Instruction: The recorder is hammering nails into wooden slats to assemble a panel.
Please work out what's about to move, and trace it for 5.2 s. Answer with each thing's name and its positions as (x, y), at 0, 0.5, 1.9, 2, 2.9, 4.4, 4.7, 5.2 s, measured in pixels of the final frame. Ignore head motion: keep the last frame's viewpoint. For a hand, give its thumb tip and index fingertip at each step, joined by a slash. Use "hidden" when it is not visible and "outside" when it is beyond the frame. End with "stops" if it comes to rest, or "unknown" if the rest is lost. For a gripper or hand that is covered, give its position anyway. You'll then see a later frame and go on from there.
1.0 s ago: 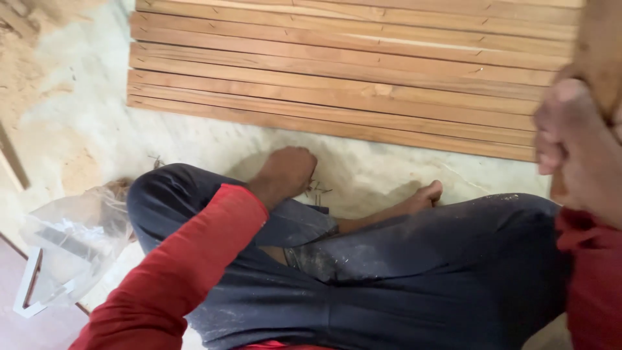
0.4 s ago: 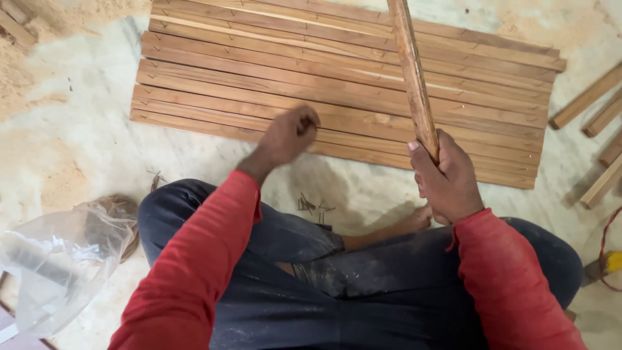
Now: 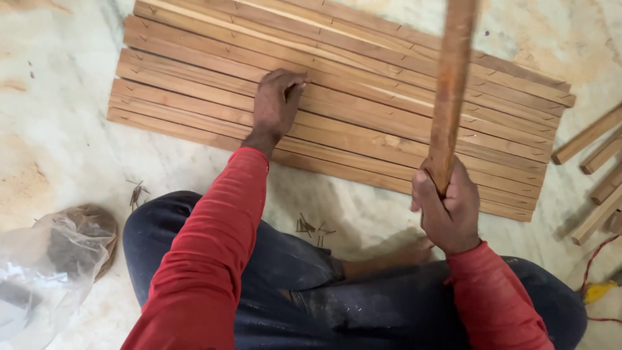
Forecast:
wooden-handled hammer: (453, 78) (346, 101) (367, 105) (366, 102) (461, 59) (274, 104) (375, 115) (402, 125)
left hand: (302, 86)/(304, 80) (299, 85)/(304, 79) (304, 209)/(305, 210) (303, 214)/(302, 212) (215, 52)/(215, 47) (212, 72)/(203, 42) (277, 153)/(283, 146) (301, 234)/(303, 229)
right hand: (417, 171)/(419, 175) (355, 168)/(364, 170) (367, 167)/(377, 171) (367, 169)/(377, 173) (380, 184)/(381, 200) (313, 182)/(324, 180) (372, 214)/(378, 219) (384, 230)/(390, 234)

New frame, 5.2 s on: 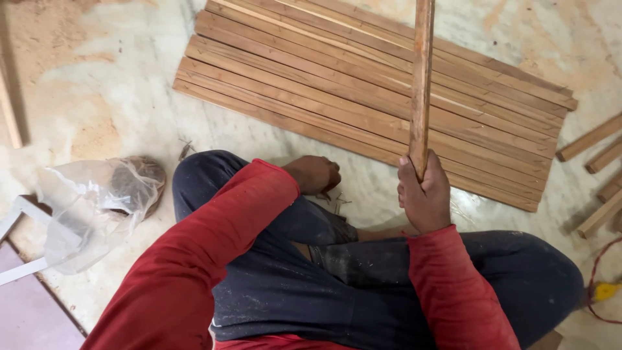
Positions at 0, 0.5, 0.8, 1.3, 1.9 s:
wooden-handled hammer: (422, 76) (395, 74) (370, 71) (332, 51) (297, 91)
small metal nail: hidden hidden (283, 65) (271, 53) (265, 53)
left hand: (323, 192)/(324, 190) (323, 185)/(328, 184) (278, 77)/(286, 70) (266, 58)/(267, 52) (265, 64)/(258, 48)
right hand: (402, 157)/(405, 164) (383, 160)/(387, 166) (368, 156)/(372, 161) (330, 140)/(334, 143) (314, 148)/(326, 145)

